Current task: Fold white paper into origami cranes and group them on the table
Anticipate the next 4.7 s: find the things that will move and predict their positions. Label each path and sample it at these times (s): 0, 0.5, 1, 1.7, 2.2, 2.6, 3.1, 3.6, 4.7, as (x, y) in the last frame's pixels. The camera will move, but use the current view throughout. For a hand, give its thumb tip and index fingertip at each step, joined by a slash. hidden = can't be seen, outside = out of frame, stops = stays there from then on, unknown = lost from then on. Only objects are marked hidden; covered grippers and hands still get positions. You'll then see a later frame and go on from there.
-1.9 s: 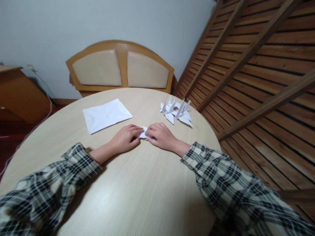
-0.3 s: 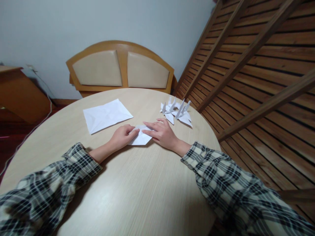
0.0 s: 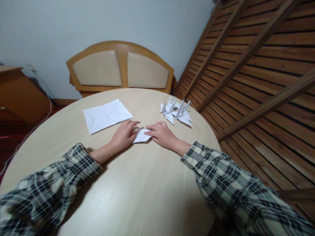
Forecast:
left hand: (136, 132)/(140, 124) (141, 139)/(142, 135) (138, 134)/(142, 134) (143, 140)/(139, 138) (142, 136)/(139, 137) (139, 134)/(139, 134) (139, 134)/(142, 123) (139, 134)/(141, 125) (139, 134)/(141, 132)
right hand: (150, 136)/(144, 134) (152, 134)/(145, 131) (150, 135)/(145, 132) (147, 138)/(148, 137) (147, 135)/(148, 135) (147, 134)/(149, 135) (147, 134)/(149, 132) (147, 135)/(147, 125) (147, 135)/(146, 131)

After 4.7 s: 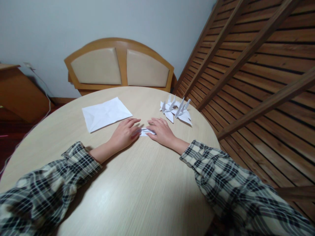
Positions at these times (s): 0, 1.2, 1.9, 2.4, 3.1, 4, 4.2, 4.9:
left hand: (139, 133)/(141, 130) (139, 134)/(139, 135) (140, 135)/(140, 133) (143, 136)/(145, 134) (143, 138)/(144, 136) (144, 137)/(142, 136) stops
right hand: (147, 134)/(146, 130) (148, 133)/(150, 130) (148, 133)/(148, 128) (147, 132)/(148, 130) (148, 131)/(147, 131) (148, 134)/(144, 135) stops

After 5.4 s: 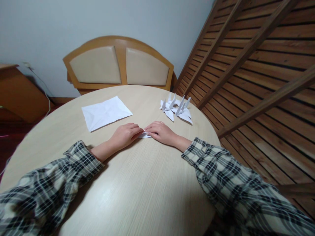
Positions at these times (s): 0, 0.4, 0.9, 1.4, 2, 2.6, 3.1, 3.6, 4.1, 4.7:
white folded origami paper: (146, 134) (145, 134) (145, 131) (146, 134) (133, 123) (139, 133) stops
left hand: (142, 133)/(141, 134) (143, 133)/(141, 135) (139, 128)/(138, 129) (143, 132)/(137, 135) (134, 120)/(135, 124) (143, 132)/(147, 130) (144, 132)/(147, 133) (141, 132)/(140, 129) (143, 130)/(142, 130) (143, 132)/(142, 132)
right hand: (146, 134)/(143, 134) (146, 133)/(144, 134) (150, 126)/(150, 128) (149, 126)/(151, 130) (151, 127)/(148, 118) (149, 133)/(144, 131) (149, 134)/(142, 134) (148, 134)/(143, 135) (148, 133)/(144, 132) (149, 133)/(143, 133)

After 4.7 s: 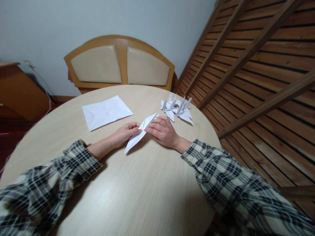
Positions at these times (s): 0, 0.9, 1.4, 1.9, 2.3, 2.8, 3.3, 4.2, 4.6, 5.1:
left hand: (143, 132)/(142, 131) (147, 131)/(146, 134) (145, 129)/(146, 132) (145, 135)/(147, 128) (145, 138)/(148, 127) (146, 137)/(148, 122) (147, 137)/(145, 141) (145, 140)/(141, 145) stops
right hand: (149, 132)/(143, 132) (148, 132)/(142, 129) (148, 130)/(142, 126) (148, 132)/(142, 130) (148, 132)/(145, 133) (149, 132)/(143, 131) (151, 130)/(144, 129) (156, 125)/(148, 123) (157, 122)/(151, 120) (158, 120)/(152, 119)

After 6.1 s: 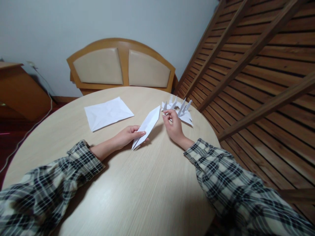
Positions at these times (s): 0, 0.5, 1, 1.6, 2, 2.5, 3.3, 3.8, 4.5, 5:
white folded origami paper: (147, 127) (146, 125) (146, 124) (147, 124) (147, 127) (147, 130) (147, 130) (146, 132) (144, 133) (143, 133)
left hand: (148, 134)/(146, 136) (148, 132)/(147, 136) (149, 132)/(148, 134) (148, 129)/(147, 134) (148, 131)/(148, 136) (148, 131)/(147, 137) (147, 132)/(147, 137) (147, 133)/(147, 137) (147, 133)/(150, 134) (140, 130)/(145, 135)
right hand: (164, 115)/(163, 113) (150, 126)/(150, 122) (146, 131)/(146, 128) (146, 131)/(145, 121) (146, 134)/(140, 124) (146, 134)/(140, 127) (147, 132)/(139, 127) (147, 134)/(139, 128) (147, 136)/(137, 130) (146, 141)/(137, 129)

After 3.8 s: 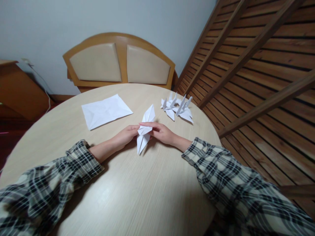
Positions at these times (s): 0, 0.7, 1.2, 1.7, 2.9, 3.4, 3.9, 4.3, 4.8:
white folded origami paper: (145, 130) (143, 131) (142, 130) (143, 130) (145, 125) (146, 127) (146, 129) (149, 123) (150, 121)
left hand: (146, 131)/(147, 135) (146, 131)/(149, 132) (139, 128)/(144, 133) unknown
right hand: (146, 132)/(138, 125) (146, 134)/(136, 127) (145, 139)/(136, 127) (146, 139)/(137, 127) (148, 125)/(152, 133) (146, 127)/(153, 135) (146, 130)/(153, 137) (150, 123)/(156, 131) (150, 125)/(148, 127)

